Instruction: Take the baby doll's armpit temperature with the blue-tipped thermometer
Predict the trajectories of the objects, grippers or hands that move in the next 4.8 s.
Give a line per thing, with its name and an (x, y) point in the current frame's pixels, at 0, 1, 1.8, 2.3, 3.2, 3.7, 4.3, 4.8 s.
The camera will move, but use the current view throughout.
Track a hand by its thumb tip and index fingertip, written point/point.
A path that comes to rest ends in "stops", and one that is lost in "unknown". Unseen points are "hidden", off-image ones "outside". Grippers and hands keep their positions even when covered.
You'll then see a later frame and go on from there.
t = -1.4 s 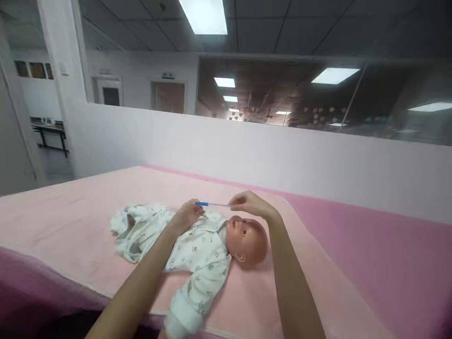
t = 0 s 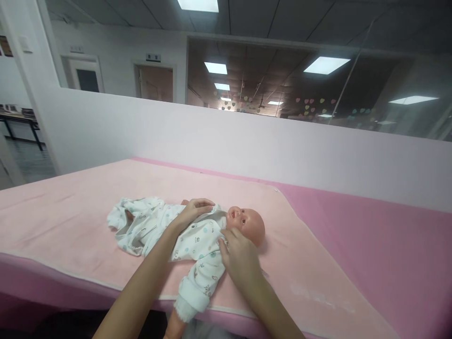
left hand: (213, 207)/(214, 205) (213, 213)/(212, 211) (214, 212)/(209, 210) (213, 212)/(211, 211) (210, 216)/(213, 211) stops
right hand: (224, 236)/(221, 235) (214, 218)/(210, 219) (212, 218)/(208, 220) (211, 219)/(206, 215) (212, 220)/(207, 215) (214, 221)/(207, 213) stops

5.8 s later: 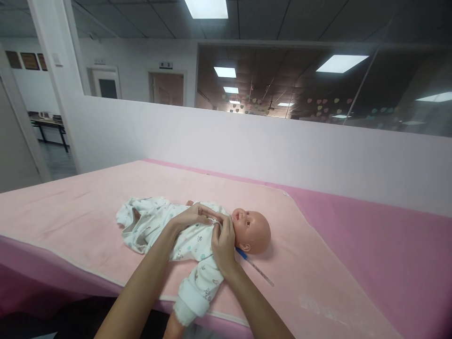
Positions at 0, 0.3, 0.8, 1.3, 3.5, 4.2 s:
left hand: (213, 224)/(220, 216) (212, 223)/(220, 216) (210, 222)/(221, 210) (214, 219)/(221, 209) (184, 239)/(191, 226) (200, 232)/(205, 223)
right hand: (219, 222)/(214, 215) (218, 221)/(214, 215) (218, 221)/(213, 216) (215, 225)/(211, 215) (204, 227)/(197, 221) (208, 227)/(206, 229)

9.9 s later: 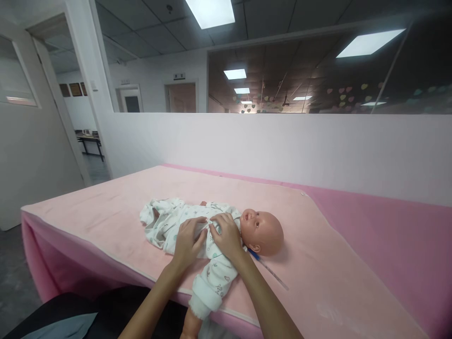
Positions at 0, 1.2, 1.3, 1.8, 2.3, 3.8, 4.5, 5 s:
left hand: (204, 228)/(207, 220) (195, 226)/(199, 218) (195, 225)/(199, 219) (195, 226)/(199, 219) (194, 225)/(200, 219) (191, 230)/(194, 223) (191, 230)/(196, 225) (193, 231)/(196, 226)
right hand: (212, 224)/(209, 222) (218, 217)/(215, 219) (218, 217)/(217, 220) (221, 213)/(217, 214) (228, 208)/(221, 205) (194, 227)/(192, 223) (201, 225)/(198, 228) (199, 226)/(196, 227)

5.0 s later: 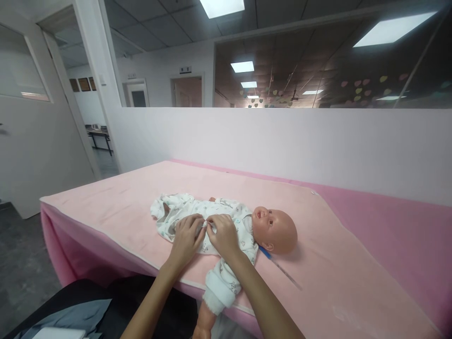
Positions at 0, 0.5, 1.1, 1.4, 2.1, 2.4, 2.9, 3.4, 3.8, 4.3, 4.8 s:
left hand: (204, 227)/(207, 223) (202, 227)/(204, 223) (198, 226)/(204, 224) (201, 227)/(204, 223) (201, 225)/(205, 221) (199, 224)/(204, 220) (199, 225)/(203, 218) (195, 224)/(199, 220) (195, 222)/(198, 218) (193, 222)/(198, 218) (185, 221)/(189, 213)
right hand: (210, 223)/(207, 224) (209, 222)/(207, 223) (209, 220)/(207, 223) (209, 221)/(207, 223) (210, 221)/(207, 223) (210, 220)/(207, 223) (210, 221)/(207, 223) (219, 220)/(213, 220) stops

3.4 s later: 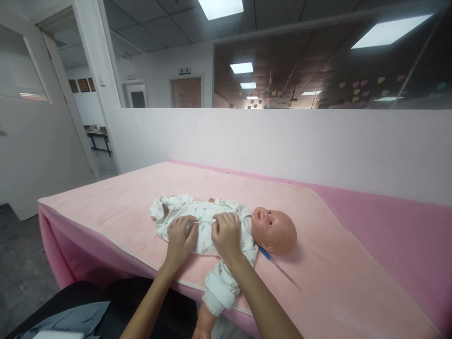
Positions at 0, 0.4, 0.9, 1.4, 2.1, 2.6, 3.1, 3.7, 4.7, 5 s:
left hand: (195, 224)/(198, 220) (194, 223)/(198, 219) (193, 223)/(197, 219) (184, 222)/(189, 214) (188, 223)/(192, 217) (192, 222)/(194, 217) stops

